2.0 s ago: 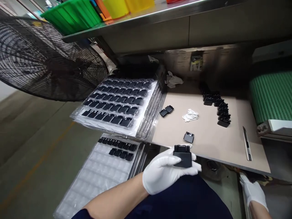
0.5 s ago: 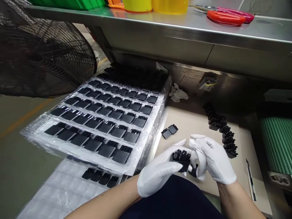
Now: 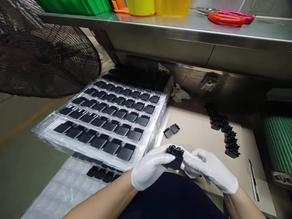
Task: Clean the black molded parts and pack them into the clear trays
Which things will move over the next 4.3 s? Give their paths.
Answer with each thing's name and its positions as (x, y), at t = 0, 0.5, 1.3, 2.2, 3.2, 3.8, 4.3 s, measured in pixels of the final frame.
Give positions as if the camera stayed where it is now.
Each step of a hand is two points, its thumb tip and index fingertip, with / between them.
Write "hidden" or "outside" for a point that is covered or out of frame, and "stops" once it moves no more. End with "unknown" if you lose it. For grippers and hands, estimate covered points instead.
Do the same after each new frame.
black molded part: (174, 157) (179, 169) (179, 167) (182, 167) stops
white wiping cloth: (192, 165) (208, 182) (181, 157) (198, 152) (194, 156) (198, 156) (208, 151)
left hand: (175, 157)/(185, 155) (180, 169)/(190, 160) (186, 170)/(188, 162) (188, 171)/(189, 151) (190, 170)/(184, 167) (191, 171)/(188, 165) (185, 171)/(187, 153)
right hand: (188, 157)/(194, 164) (210, 159)/(209, 167) (191, 163)/(190, 170) (197, 152)/(197, 156) (188, 159)/(192, 172) (191, 157)/(196, 171) (201, 150)/(209, 163)

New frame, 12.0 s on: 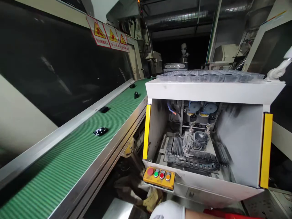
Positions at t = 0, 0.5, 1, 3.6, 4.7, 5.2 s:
black molded part: hidden hidden (201, 123) hidden outside outside
black molded part: outside outside outside outside outside (155, 175)
right hand: outside outside (159, 194)/(156, 178) unknown

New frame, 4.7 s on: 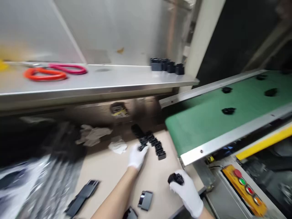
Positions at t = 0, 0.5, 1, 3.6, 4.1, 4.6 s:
black molded part: (176, 179) outside outside hidden hidden hidden

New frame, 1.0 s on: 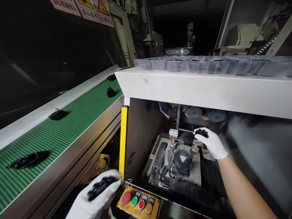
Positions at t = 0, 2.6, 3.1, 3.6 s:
right hand: (195, 135)/(194, 131) outside (1, 173)/(15, 170) unknown

